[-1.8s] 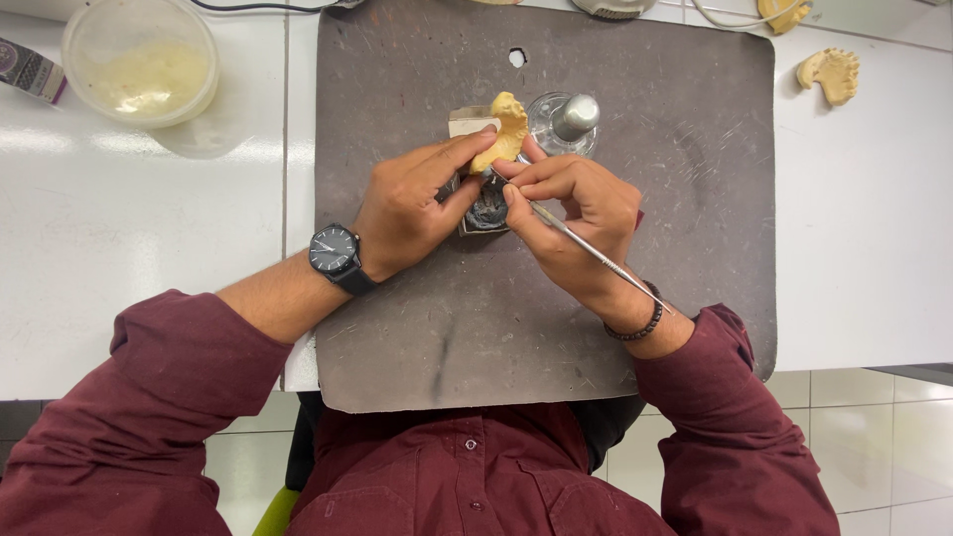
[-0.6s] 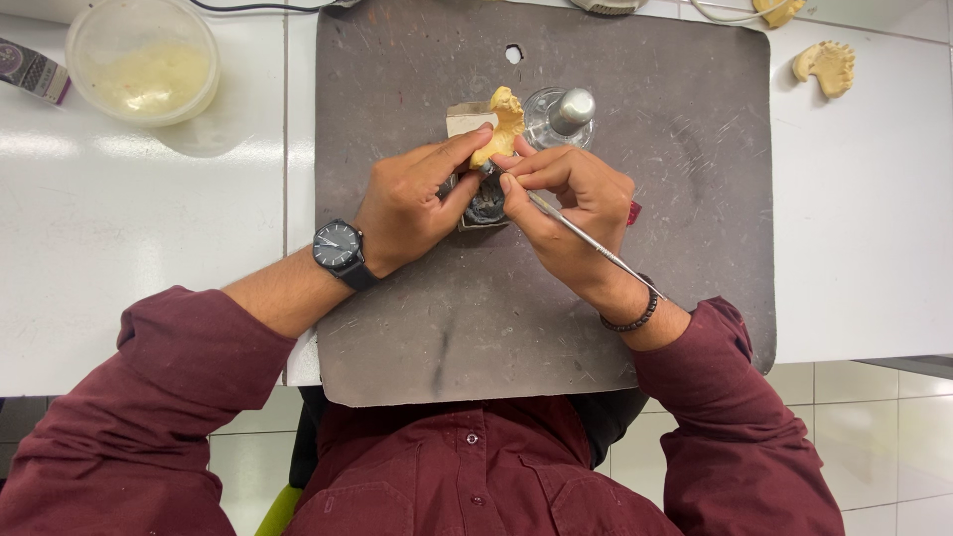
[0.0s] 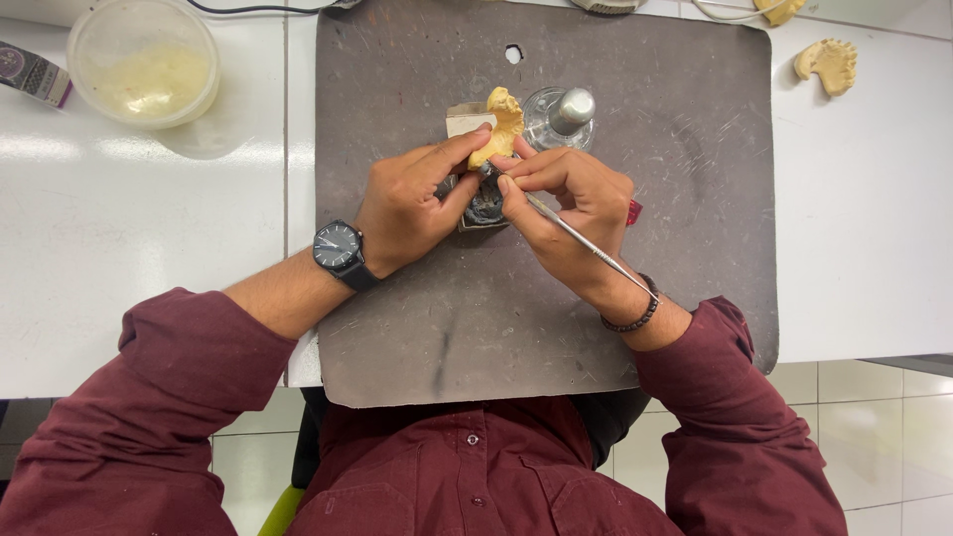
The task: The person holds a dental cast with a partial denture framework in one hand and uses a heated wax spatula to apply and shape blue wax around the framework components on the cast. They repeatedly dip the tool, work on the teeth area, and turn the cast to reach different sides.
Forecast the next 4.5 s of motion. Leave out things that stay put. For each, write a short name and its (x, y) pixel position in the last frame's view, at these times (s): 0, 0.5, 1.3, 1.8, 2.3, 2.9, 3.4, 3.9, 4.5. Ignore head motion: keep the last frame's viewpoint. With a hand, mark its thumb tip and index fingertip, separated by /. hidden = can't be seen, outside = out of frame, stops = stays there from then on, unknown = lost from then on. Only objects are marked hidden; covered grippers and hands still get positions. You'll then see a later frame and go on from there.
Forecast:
metal wax spatula: (573, 234) (570, 234) (570, 236) (568, 236) (569, 237) (631, 200) (631, 201) (586, 210) (573, 210)
right hand: (504, 178)/(517, 187) (504, 177)/(518, 188) (502, 179)/(515, 187) (503, 178)/(517, 187) (501, 178)/(514, 188) (534, 167)/(540, 169) (595, 161)/(519, 183) (513, 166)/(520, 146) (502, 177)/(511, 160)

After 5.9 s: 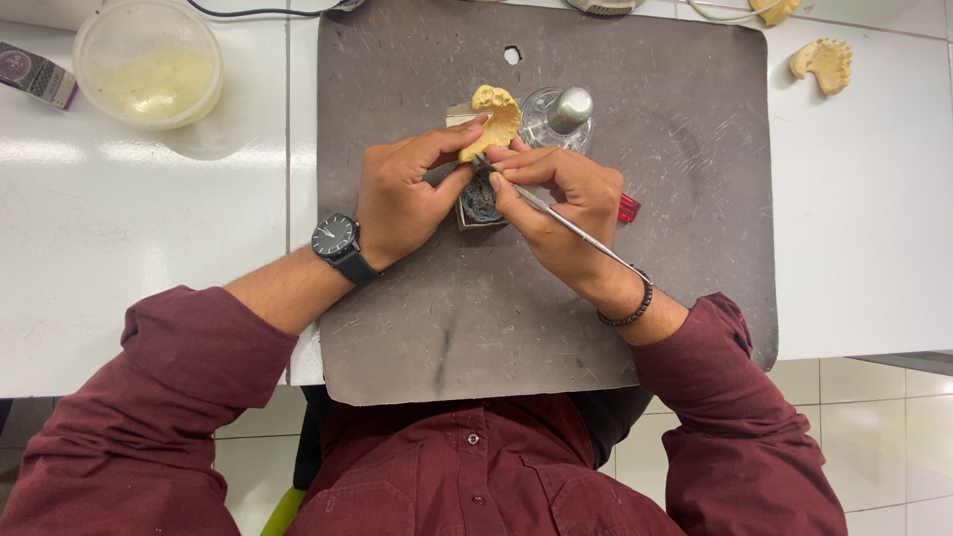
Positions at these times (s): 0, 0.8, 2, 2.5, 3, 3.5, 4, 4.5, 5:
metal wax spatula: (564, 220) (566, 222) (564, 224) (565, 223) (566, 225) (613, 196) (627, 197) (586, 207) (611, 206)
right hand: (498, 173)/(505, 177) (499, 173)/(510, 177) (498, 177)/(507, 181) (497, 177)/(506, 182) (494, 178)/(500, 180) (536, 157)/(518, 154) (603, 143)/(543, 152) (513, 165)/(524, 156) (553, 142)/(566, 137)

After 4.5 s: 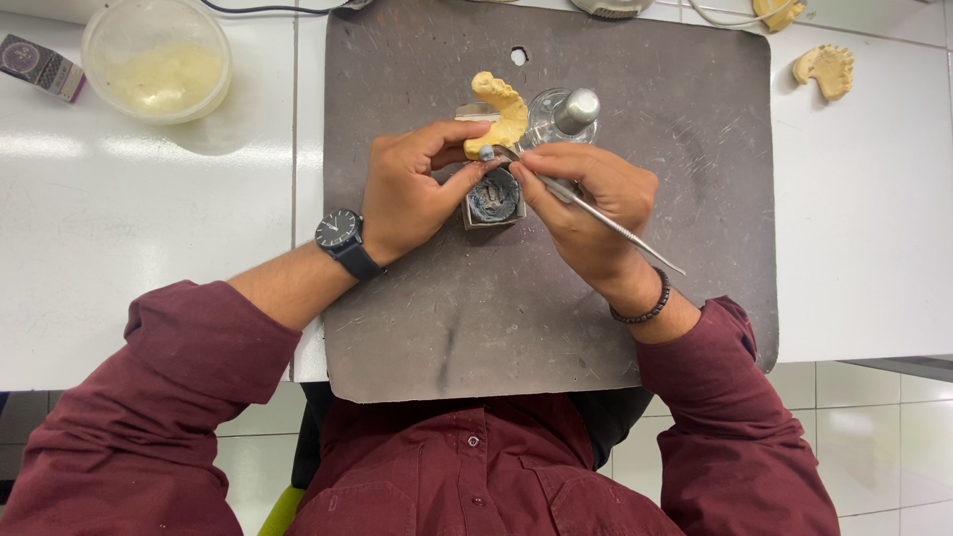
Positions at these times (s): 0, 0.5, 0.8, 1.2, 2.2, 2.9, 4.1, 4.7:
metal wax spatula: (590, 208) (615, 207) (598, 203) (589, 213) (600, 205) stops
left hand: (486, 164)/(489, 122) (490, 164)/(495, 126) (490, 169)/(499, 125) (488, 172)/(495, 102) (486, 171)/(506, 116) stops
right hand: (517, 165)/(529, 156) (558, 143)/(571, 138) (534, 147)/(543, 135) (518, 169)/(528, 160) (520, 167)/(537, 172) stops

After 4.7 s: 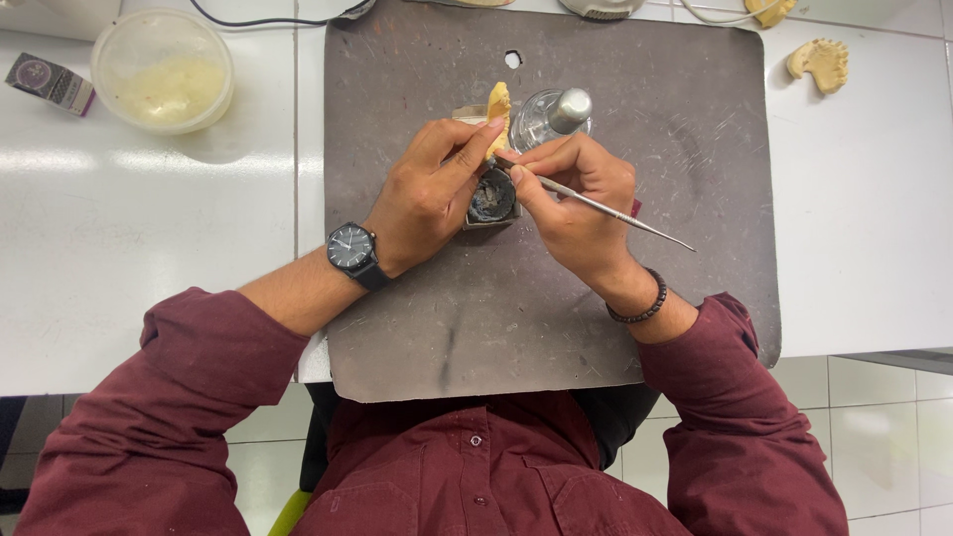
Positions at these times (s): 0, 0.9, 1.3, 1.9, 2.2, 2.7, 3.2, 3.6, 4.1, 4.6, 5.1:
yellow dental cast with blue wax: (499, 122) (502, 126) (505, 131) (508, 127) (491, 125) (482, 133) (478, 130) (480, 133) stops
metal wax spatula: (593, 204) (601, 206) (645, 176) (656, 183) (592, 189) (597, 208) (583, 226) (576, 236) (573, 239) stops
left hand: (482, 170)/(502, 121) (483, 173)/(496, 115) (485, 160)/(491, 104) (489, 168)/(495, 125) (495, 171)/(486, 130) (498, 181)/(491, 150) stops
right hand: (517, 168)/(532, 171) (524, 168)/(540, 173) (587, 125)/(562, 112) (653, 130)/(567, 150) (526, 158)/(532, 141) (519, 173)/(535, 165) (505, 176)/(522, 176) (504, 178)/(522, 184) (504, 180)/(522, 185) stops

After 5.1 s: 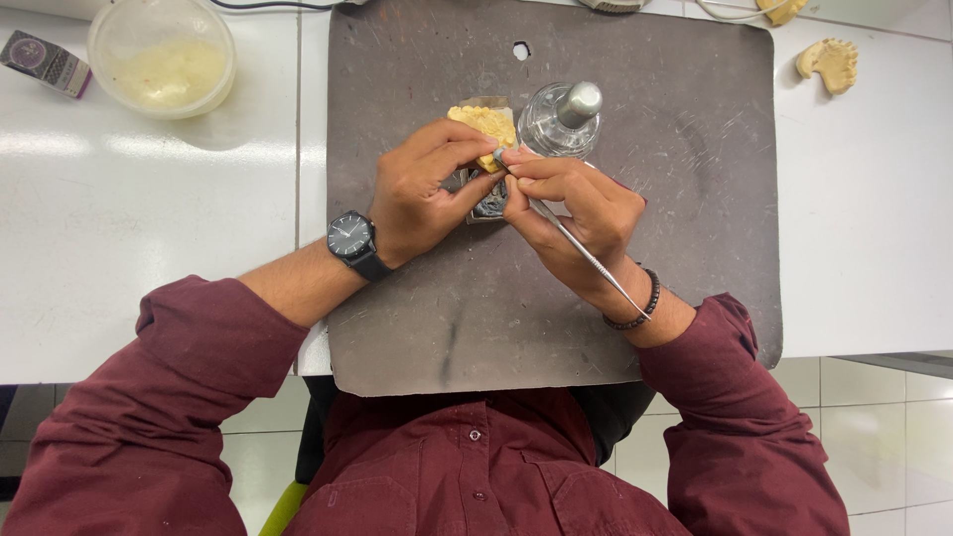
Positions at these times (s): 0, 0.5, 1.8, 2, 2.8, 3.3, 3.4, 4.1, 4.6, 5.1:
yellow dental cast with blue wax: (487, 130) (487, 130) (490, 121) (488, 123) (486, 127) (494, 127) (499, 122) (518, 116) (526, 131) (539, 144)
metal wax spatula: (573, 241) (573, 242) (583, 229) (580, 234) (573, 244) (597, 231) (625, 213) (611, 204) (566, 218) (554, 218)
left hand: (497, 177)/(491, 145) (497, 179)/(492, 147) (491, 171)/(495, 141) (494, 173)/(495, 142) (495, 177)/(491, 141) (497, 171)/(492, 134) (494, 163)/(493, 122) (494, 165)/(506, 107) (500, 175)/(514, 129) (486, 187)/(491, 182)
right hand: (507, 181)/(525, 184) (506, 184)/(523, 188) (513, 177)/(529, 178) (512, 177)/(527, 182) (508, 183)/(526, 186) (529, 171)/(549, 176) (553, 149)/(576, 154) (537, 149)/(546, 139) (518, 172)/(521, 138) (533, 175)/(538, 156)

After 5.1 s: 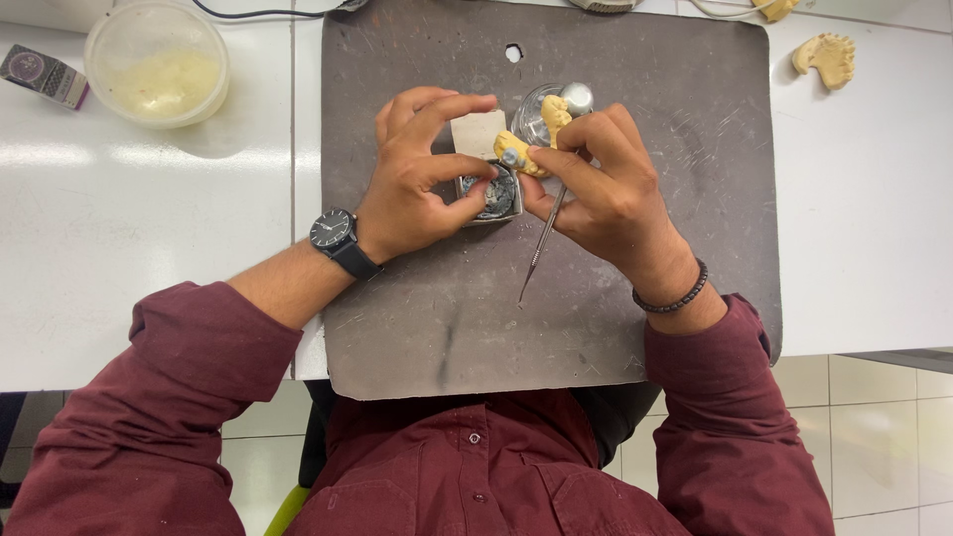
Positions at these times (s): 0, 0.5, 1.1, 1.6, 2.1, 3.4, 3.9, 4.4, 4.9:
yellow dental cast with blue wax: (535, 144) (529, 139) (532, 136) (533, 138) (531, 139) (514, 141) (499, 148) (498, 144) (516, 137)
metal wax spatula: (551, 219) (549, 214) (548, 214) (549, 214) (547, 215) (542, 216) (637, 193) (618, 128) (656, 174)
glass spirit lamp with metal cap: (554, 116) (554, 116) (554, 116) (554, 116) (554, 116) (554, 116) (554, 116) (598, 93) (628, 71)
left hand: (482, 189)/(487, 184) (494, 179)/(491, 147) (492, 172)/(463, 154) (491, 186)/(471, 180) (479, 177)/(449, 186) (492, 187)/(476, 141) (473, 172)/(469, 126) (473, 165)/(470, 118) (495, 178)/(481, 142)
right hand: (529, 176)/(533, 156) (521, 175)/(525, 154) (523, 170)/(530, 149) (523, 169)/(529, 147) (521, 170)/(529, 148) (507, 183)/(511, 157) (589, 100)/(602, 65) (572, 122)/(617, 78) (592, 103)/(596, 96)

